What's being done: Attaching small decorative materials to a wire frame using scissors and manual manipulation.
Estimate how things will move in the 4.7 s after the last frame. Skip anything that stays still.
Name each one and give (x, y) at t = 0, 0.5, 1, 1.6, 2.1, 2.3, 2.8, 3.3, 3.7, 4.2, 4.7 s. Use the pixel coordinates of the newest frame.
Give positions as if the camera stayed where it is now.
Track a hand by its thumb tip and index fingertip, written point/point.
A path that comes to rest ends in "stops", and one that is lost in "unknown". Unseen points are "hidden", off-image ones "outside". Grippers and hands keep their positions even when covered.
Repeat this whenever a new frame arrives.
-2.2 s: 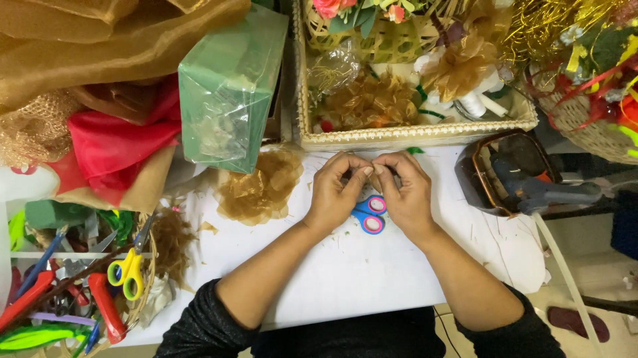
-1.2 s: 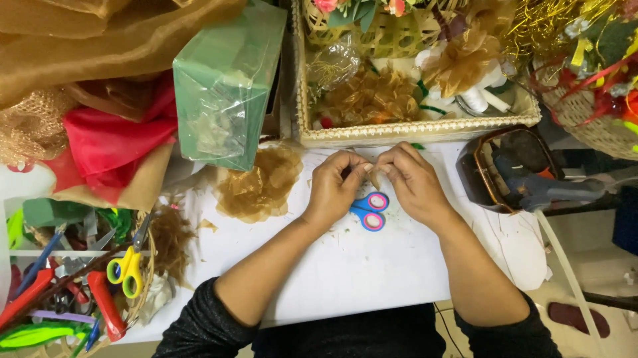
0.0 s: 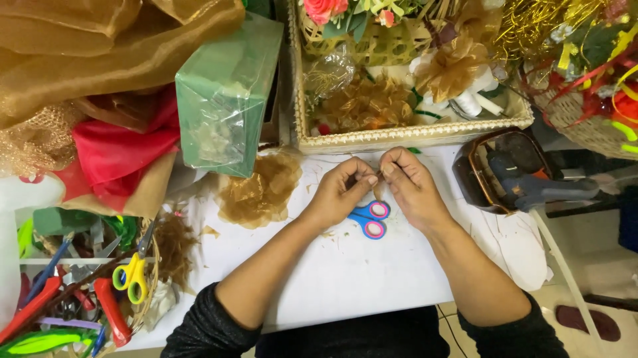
small gold organza petal with thin wire: (378, 188) (376, 192) (379, 204) (376, 193) (369, 185) (367, 183) (369, 184) (380, 207) (379, 203) (368, 186) (365, 190)
left hand: (375, 181)/(375, 181) (378, 187)/(379, 182) (383, 195)/(386, 191) (375, 186)/(375, 183) (368, 175)/(371, 172) (363, 172)/(366, 171) (369, 173)/(371, 172) (383, 201)/(385, 198) (378, 193)/(380, 190) (362, 174)/(362, 171) (368, 178)/(365, 176)
right hand: (382, 165)/(380, 167) (389, 165)/(383, 161) (386, 162)/(386, 156) (375, 174)/(377, 169) (384, 167)/(383, 168) (390, 163)/(389, 165) (379, 176)/(377, 165) (380, 170)/(379, 172) (381, 164)/(377, 168) (372, 182)/(377, 171) (375, 172)/(369, 165)

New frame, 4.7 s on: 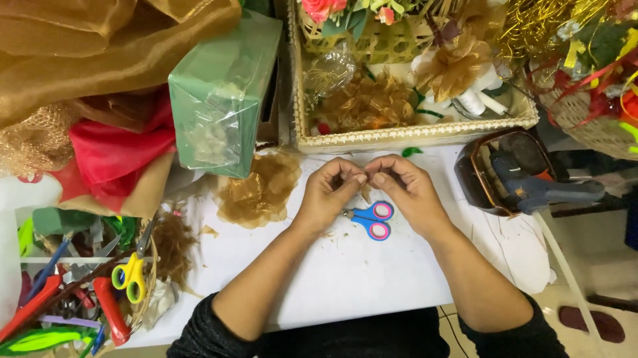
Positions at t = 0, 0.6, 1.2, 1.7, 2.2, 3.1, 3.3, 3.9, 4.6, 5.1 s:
right hand: (376, 173)/(369, 166) (370, 178)/(369, 182) (370, 179)/(370, 183) (377, 173)/(376, 175) (377, 177)/(382, 163) (374, 173)/(372, 172) (374, 173)/(372, 174) stops

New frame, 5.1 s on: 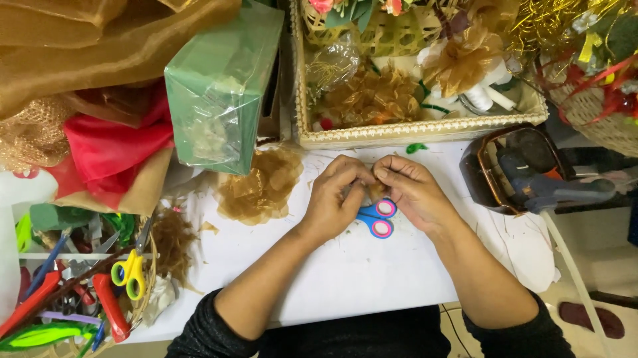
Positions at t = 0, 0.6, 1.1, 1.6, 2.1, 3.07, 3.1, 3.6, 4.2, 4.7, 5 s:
small gold organza petal with thin wire: (377, 188) (376, 185) (373, 185) (370, 187) (369, 185) (372, 183) (372, 183) (369, 181) (375, 178) (377, 178) (376, 164)
left hand: (360, 180)/(372, 181) (363, 179)/(364, 179) (362, 175)/(361, 179) (359, 177)/(358, 182) (357, 177)/(360, 179) (355, 179)/(361, 178) (355, 178)/(360, 178) (354, 174)/(359, 173) (356, 180)/(361, 180) (358, 182)/(363, 181) (353, 173)/(357, 171)
right hand: (377, 171)/(374, 174) (373, 171)/(371, 172) (369, 171)/(367, 172) (368, 172)/(367, 172) (371, 171)/(369, 171) (378, 166)/(376, 161) (378, 166)/(375, 161) (374, 171)/(373, 164) (385, 163)/(384, 163) (386, 159)/(384, 163) (397, 152)/(392, 145)

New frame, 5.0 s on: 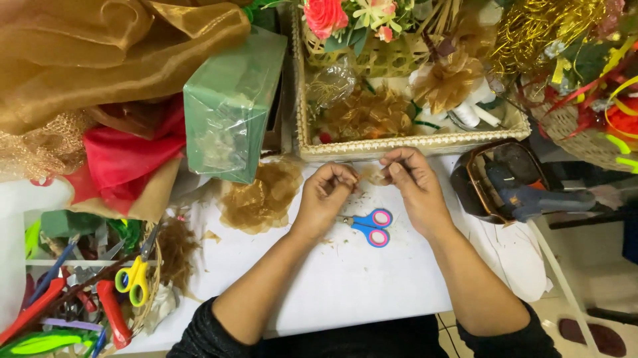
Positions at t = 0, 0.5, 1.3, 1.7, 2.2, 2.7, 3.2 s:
small gold organza petal with thin wire: (373, 175) (366, 180) (368, 188) (357, 180) (351, 180) (344, 178) (334, 171)
blue scissors with pink rings: (368, 225) (368, 225) (368, 225) (365, 224) (368, 220) (380, 192) (390, 221)
left hand: (351, 184)/(355, 182) (355, 183)/(358, 174) (365, 185)/(369, 176) (350, 175)/(354, 169) (349, 173)/(353, 164) (342, 169)/(346, 158) (330, 160)/(337, 150)
right hand: (392, 164)/(388, 158) (380, 182)/(384, 164) (371, 186)/(376, 185) (376, 221)/(376, 206) (379, 228)/(372, 211) (395, 203)/(379, 183) (398, 249)/(378, 225)

